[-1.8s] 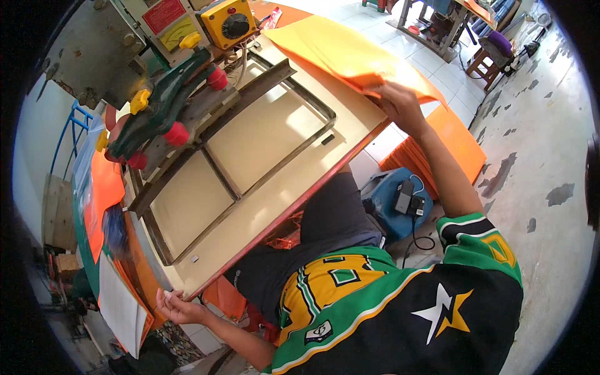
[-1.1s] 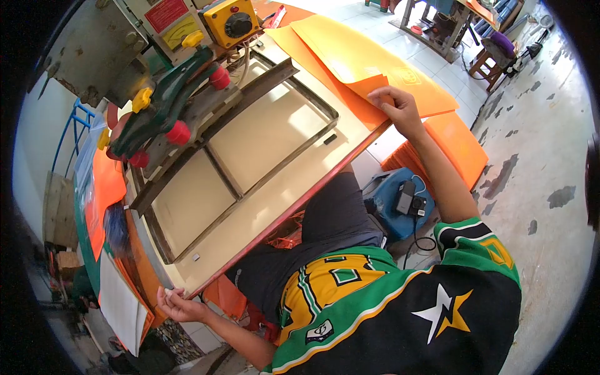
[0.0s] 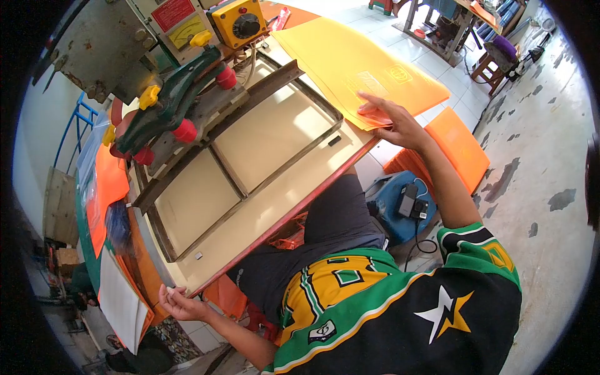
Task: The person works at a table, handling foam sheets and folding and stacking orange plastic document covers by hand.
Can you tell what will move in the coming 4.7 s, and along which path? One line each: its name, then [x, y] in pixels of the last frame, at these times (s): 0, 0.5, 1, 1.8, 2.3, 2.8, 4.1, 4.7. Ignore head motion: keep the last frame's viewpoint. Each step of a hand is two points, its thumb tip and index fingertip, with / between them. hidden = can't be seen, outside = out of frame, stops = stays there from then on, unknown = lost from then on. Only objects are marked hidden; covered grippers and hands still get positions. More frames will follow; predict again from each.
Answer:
unfolded orange plastic cover sheet: [362, 67] [361, 70] [361, 71] [356, 71] [335, 65] stops
bunch of white foam sheets: [121, 302] [121, 302] [121, 302] [121, 302] [121, 302] [121, 302] [103, 299] [84, 233]
left hand: [168, 292]/[162, 286] [168, 292]/[162, 286] [168, 292]/[162, 286] [169, 291]/[162, 287] [171, 291]/[163, 287] [152, 314]/[155, 309] [119, 315]/[117, 309] [98, 247]/[98, 241]
right hand: [374, 127]/[363, 100] [358, 142]/[361, 120] [366, 134]/[357, 115] [371, 95]/[370, 77] [353, 95]/[351, 78] [353, 93]/[350, 76] unknown

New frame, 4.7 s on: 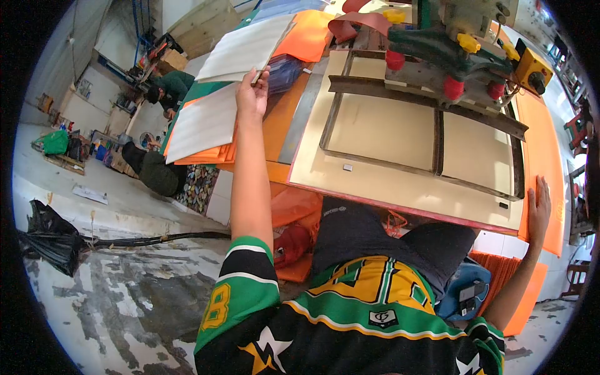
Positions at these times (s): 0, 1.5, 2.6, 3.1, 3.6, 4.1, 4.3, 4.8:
bunch of white foam sheets: [246, 49] [250, 81] stops
white foam sheet: [203, 122] [205, 120] [280, 54] stops
orange printed document cover: hidden hidden [204, 123] [204, 123] [204, 124] [209, 138] [209, 141] [210, 152]
left hand: [253, 70]/[255, 66] [227, 136]/[222, 124] [298, 82]/[291, 62] [185, 151]/[189, 150] [200, 148]/[207, 151] [200, 170]/[204, 167] [190, 168]/[196, 161] [185, 185]/[188, 171]

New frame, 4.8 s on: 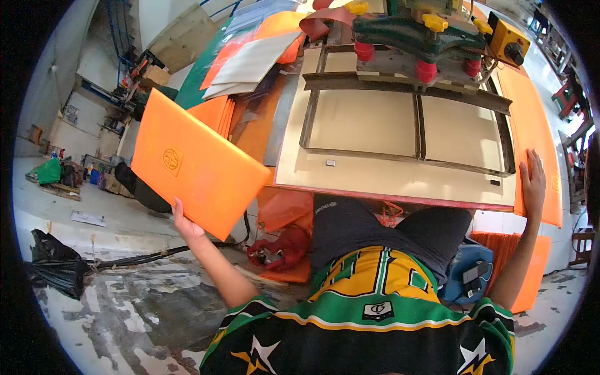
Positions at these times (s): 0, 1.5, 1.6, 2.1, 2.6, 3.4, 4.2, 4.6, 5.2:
orange printed document cover: [195, 164] [362, 213] [362, 215] [336, 189] [338, 185] [339, 185] [337, 195] [331, 212] [324, 218]
left hand: [176, 199]/[178, 185] [312, 223]/[312, 206] [312, 224]/[312, 207] [305, 210]/[307, 200] [296, 201]/[300, 195] [225, 162]/[229, 159] [306, 177]/[301, 154] [292, 206]/[283, 183] [279, 218]/[273, 198]

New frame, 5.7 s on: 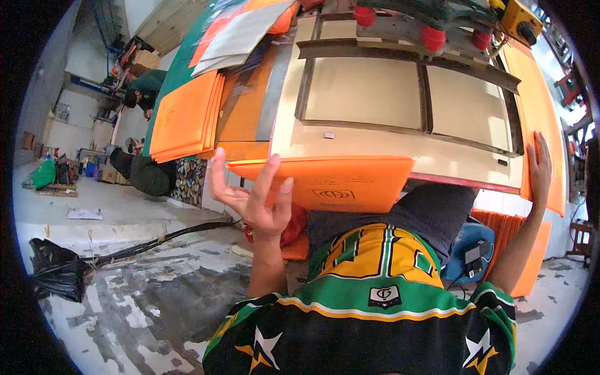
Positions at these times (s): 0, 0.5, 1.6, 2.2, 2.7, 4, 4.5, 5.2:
orange printed document cover: [330, 184] [336, 189] [329, 159] stops
orange printed document cover: [182, 114] [182, 114] [182, 114] [181, 115] [180, 118] [154, 151] [200, 146] [344, 180]
left hand: [285, 179]/[272, 157] [294, 190]/[282, 168] [266, 135]/[243, 110] [206, 129]/[188, 127] [199, 142]/[186, 138] [162, 185]/[167, 169] [191, 194]/[193, 169] [292, 203]/[288, 186]

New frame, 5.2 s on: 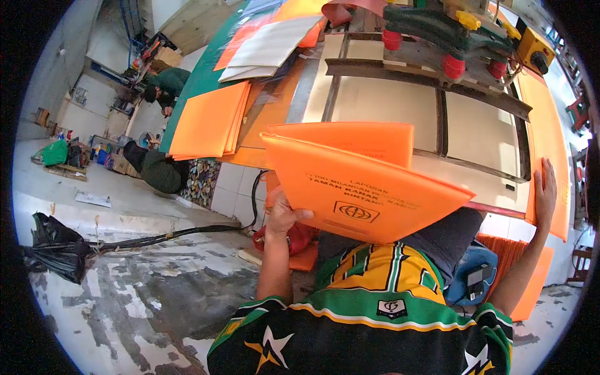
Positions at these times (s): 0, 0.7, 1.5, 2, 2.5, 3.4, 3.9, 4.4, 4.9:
orange printed document cover: [361, 195] [333, 266] [340, 246] [351, 180] [350, 179] [350, 170] [356, 181] [348, 183] [348, 183]
left hand: [310, 213]/[308, 196] [289, 233]/[307, 227] [287, 219]/[308, 221] [307, 206]/[306, 185] [307, 205]/[306, 186] [305, 193]/[305, 178] [319, 194]/[308, 186] [238, 165]/[251, 173] [215, 148]/[223, 156]

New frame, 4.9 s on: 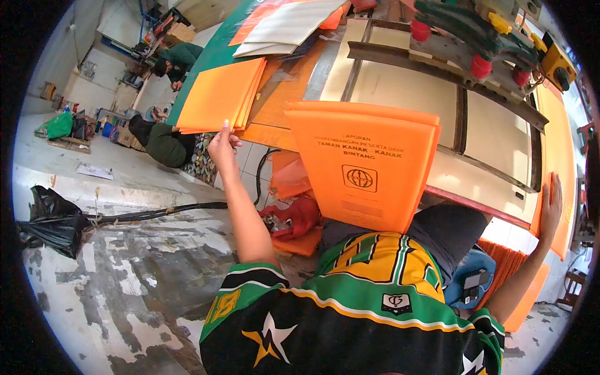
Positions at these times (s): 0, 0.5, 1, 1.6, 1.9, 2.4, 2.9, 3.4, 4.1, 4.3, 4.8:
orange printed document cover: [217, 96] [217, 103] [213, 99] [218, 98] [219, 98] [223, 104] [210, 101] [187, 101] [211, 79] [216, 78] [216, 105]
left hand: [225, 122]/[233, 131] [211, 142]/[216, 149] [195, 131]/[202, 139] [218, 128]/[224, 137] [215, 126]/[222, 131] [217, 131]/[226, 130] [205, 140]/[213, 134] [200, 150]/[208, 141] [206, 136]/[221, 126] [210, 134]/[223, 122] [205, 166]/[211, 139]

